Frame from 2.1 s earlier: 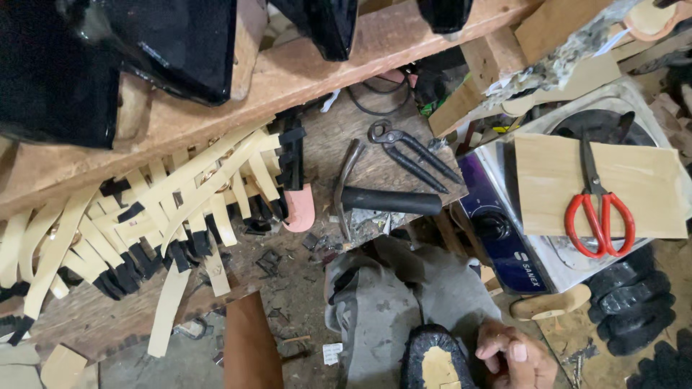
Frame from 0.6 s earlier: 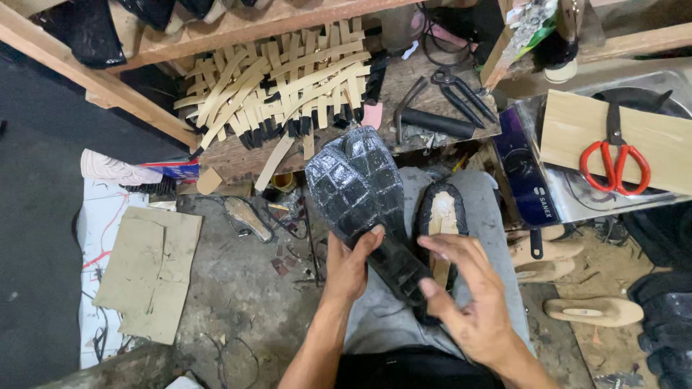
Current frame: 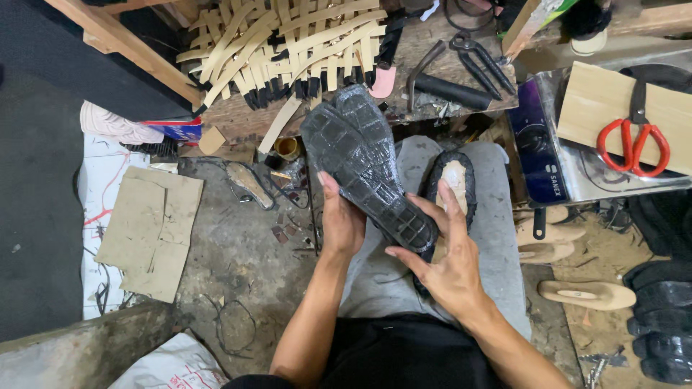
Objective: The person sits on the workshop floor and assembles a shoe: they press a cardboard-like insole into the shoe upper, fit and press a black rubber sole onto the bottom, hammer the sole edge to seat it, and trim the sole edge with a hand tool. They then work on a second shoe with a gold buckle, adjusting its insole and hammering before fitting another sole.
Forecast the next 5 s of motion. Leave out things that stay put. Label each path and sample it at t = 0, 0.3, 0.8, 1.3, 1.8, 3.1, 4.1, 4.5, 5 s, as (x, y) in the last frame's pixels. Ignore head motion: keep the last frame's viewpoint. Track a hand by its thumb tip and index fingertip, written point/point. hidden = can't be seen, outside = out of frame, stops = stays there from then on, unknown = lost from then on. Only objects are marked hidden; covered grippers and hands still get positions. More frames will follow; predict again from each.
black shoe with gold buckle on a last: (448, 197) (448, 197) (448, 197) (448, 197) (448, 197) (453, 222) (433, 246) (424, 238) (429, 247)
black rubber sole: hidden hidden (537, 148) (572, 243) (599, 200) (502, 247) (486, 273) (455, 261) (452, 253)
stack of black rubber soles: (364, 173) (367, 168) (372, 148) (458, 47) (471, 23) (462, 44) stops
left hand: (320, 176)/(354, 151) (328, 181)/(355, 156) (378, 153)/(380, 136) (475, 12)/(483, 23) (490, 36)/(472, 3) (469, 199)/(457, 157) (443, 216)/(437, 193) (428, 196)/(449, 184) (457, 219)/(456, 193)
right hand: (390, 252)/(446, 181) (394, 248)/(447, 179) (608, 238)/(549, 189) (578, 272)/(579, 236) (593, 222)/(599, 197) (467, 216)/(479, 198) (506, 270)/(505, 257) (470, 255)/(464, 250) (466, 255)/(461, 250)

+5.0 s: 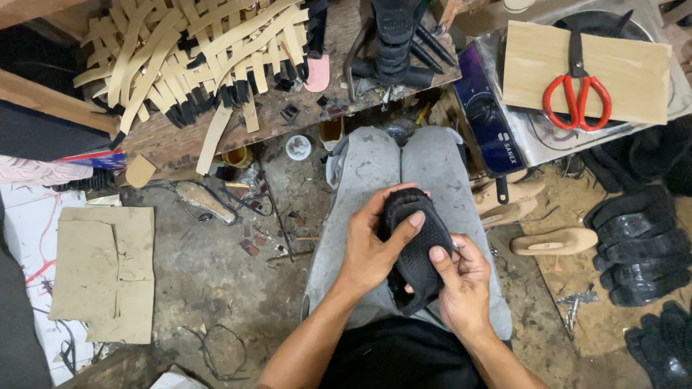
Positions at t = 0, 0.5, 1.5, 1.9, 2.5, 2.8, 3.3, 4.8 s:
black shoe with gold buckle on a last: (398, 246) (396, 246) (397, 247) (400, 192) (399, 147) (396, 144) (389, 141) (389, 134)
black rubber sole: (422, 252) (419, 252) (421, 251) (427, 194) (427, 149) (422, 146) (404, 140) (405, 114)
left hand: (419, 218)/(414, 189) (417, 216)/(415, 191) (416, 214)/(420, 195) (422, 161)/(428, 129) (429, 109)/(436, 71) (421, 104)/(429, 70) (395, 89)/(401, 61) (374, 28)/(379, 28)
right hand: (436, 249)/(431, 243) (436, 249)/(430, 243) (434, 249)/(429, 243) (445, 200)/(443, 190) (445, 150)/(441, 142) (439, 146)/(436, 138) (415, 143)/(415, 139) (421, 119)/(410, 135)

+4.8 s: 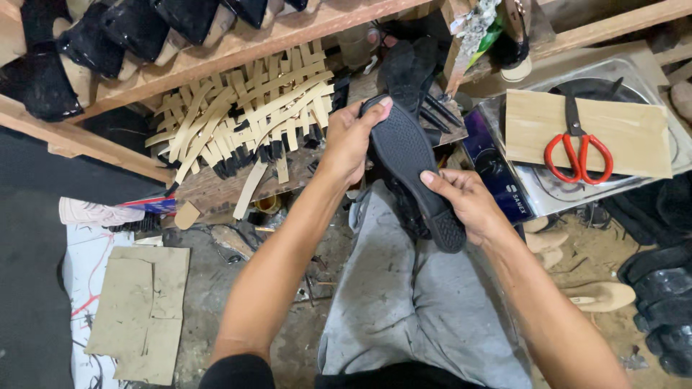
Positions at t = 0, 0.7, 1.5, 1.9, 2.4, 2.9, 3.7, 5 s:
black shoe with gold buckle on a last: (400, 189) (393, 187) (393, 217) (415, 243) (406, 245) (411, 245) (409, 255) (429, 201)
black rubber sole: (413, 173) (405, 182) (406, 204) (429, 274) (411, 273) (414, 266) (414, 270) (434, 232)
left hand: (384, 106)/(389, 105) (406, 172)/(381, 126) (369, 214)/(354, 199) (415, 310)/(396, 270) (398, 263)/(388, 236) (402, 245)/(394, 223) (413, 239)/(397, 196) (443, 241)/(444, 164)
right hand: (426, 177)/(418, 190) (416, 189)/(414, 203) (459, 227)/(461, 206) (431, 257)/(452, 224) (418, 259)/(437, 229) (417, 250)/(434, 219) (421, 252)/(454, 166) (450, 231)/(468, 220)

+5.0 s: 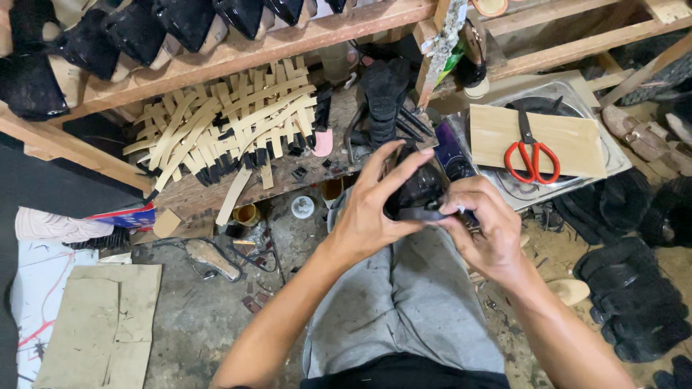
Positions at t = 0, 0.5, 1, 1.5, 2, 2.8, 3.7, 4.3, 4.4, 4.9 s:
black shoe with gold buckle on a last: (414, 188) (411, 191) (398, 204) (389, 206) (370, 221) (382, 215) (381, 215) (376, 213) (377, 216) (382, 218)
black rubber sole: (419, 215) (419, 211) (404, 225) (394, 226) (373, 245) (380, 235) (381, 234) (379, 231) (379, 234) (390, 236)
left hand: (427, 224)/(427, 152) (423, 225)/(422, 166) (413, 242)/(412, 180) (404, 237)/(400, 192) (391, 255)/(386, 211) (356, 243)/(349, 219) (367, 244)/(359, 213) (364, 235)/(356, 212) (363, 237)/(354, 214) (388, 238)/(384, 208)
right hand: (433, 215)/(448, 202) (424, 213)/(444, 195) (422, 235)/(458, 182) (408, 235)/(438, 193) (381, 248)/(404, 221) (364, 251)/(371, 229) (381, 241)/(387, 229) (373, 233)/(382, 208) (381, 237)/(389, 208) (410, 234)/(407, 225)

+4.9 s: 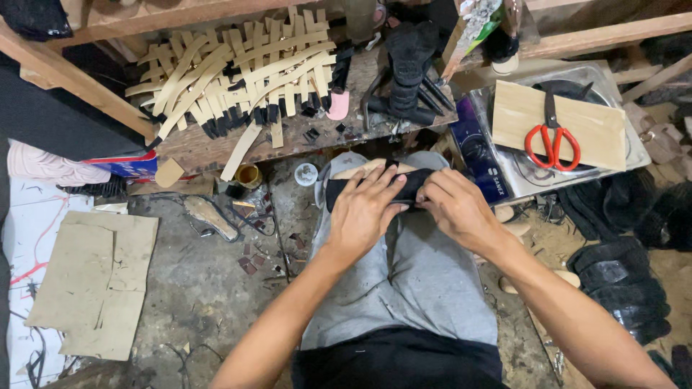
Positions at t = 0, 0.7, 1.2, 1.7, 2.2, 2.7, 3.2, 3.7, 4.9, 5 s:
black shoe with gold buckle on a last: (398, 186) (391, 186) (395, 185) (397, 187) (400, 189) (403, 191) (399, 192) (428, 160) (385, 194) (381, 194)
black rubber sole: (404, 205) (399, 200) (409, 198) (403, 204) (405, 206) (406, 208) (403, 209) (437, 153) (380, 211) (377, 212)
left hand: (402, 207)/(401, 176) (411, 203)/(404, 172) (415, 197)/(416, 167) (430, 195)/(426, 169) (448, 195)/(443, 169) (448, 196)/(443, 171) (454, 201)/(448, 176) (436, 170)/(416, 130) (369, 203)/(366, 183) (361, 203)/(360, 182)
right hand: (424, 205)/(424, 196) (430, 200)/(432, 186) (444, 195)/(448, 181) (447, 196)/(456, 178) (458, 195)/(463, 183) (454, 196)/(454, 173) (464, 195)/(458, 182) (437, 181)/(471, 103) (380, 213)/(393, 187) (377, 214)/(389, 189)

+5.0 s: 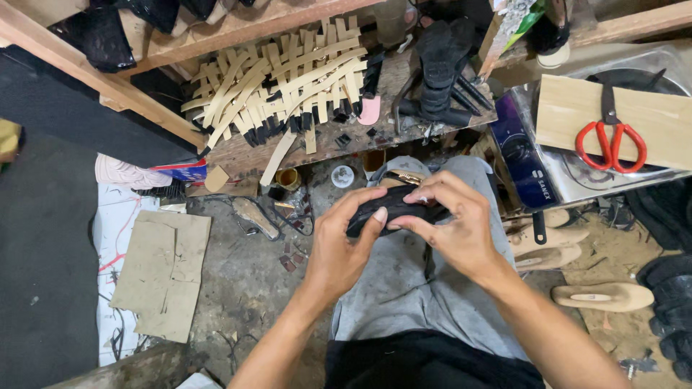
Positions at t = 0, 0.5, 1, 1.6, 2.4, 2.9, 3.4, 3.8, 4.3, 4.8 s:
black shoe with gold buckle on a last: (402, 203) (404, 203) (403, 197) (404, 195) (409, 199) (409, 190) (409, 197) (411, 197) (401, 196) (410, 195)
black rubber sole: (398, 221) (402, 221) (401, 217) (403, 215) (411, 216) (413, 206) (414, 216) (414, 216) (404, 215) (414, 212)
left hand: (381, 213)/(380, 192) (394, 219)/(382, 195) (369, 219)/(365, 200) (384, 221)/(380, 201) (407, 223)/(408, 200) (412, 209)/(411, 192) (424, 216)/(431, 186) (437, 217)/(436, 187) (437, 209)/(436, 187) (439, 207)/(439, 186)
right hand: (400, 224)/(412, 198) (406, 216)/(417, 203) (402, 226)/(408, 204) (400, 220)/(403, 209) (425, 221)/(432, 208) (423, 208)/(436, 194) (457, 215)/(461, 191) (464, 217)/(453, 198) (459, 214)/(446, 196) (464, 209)/(466, 189)

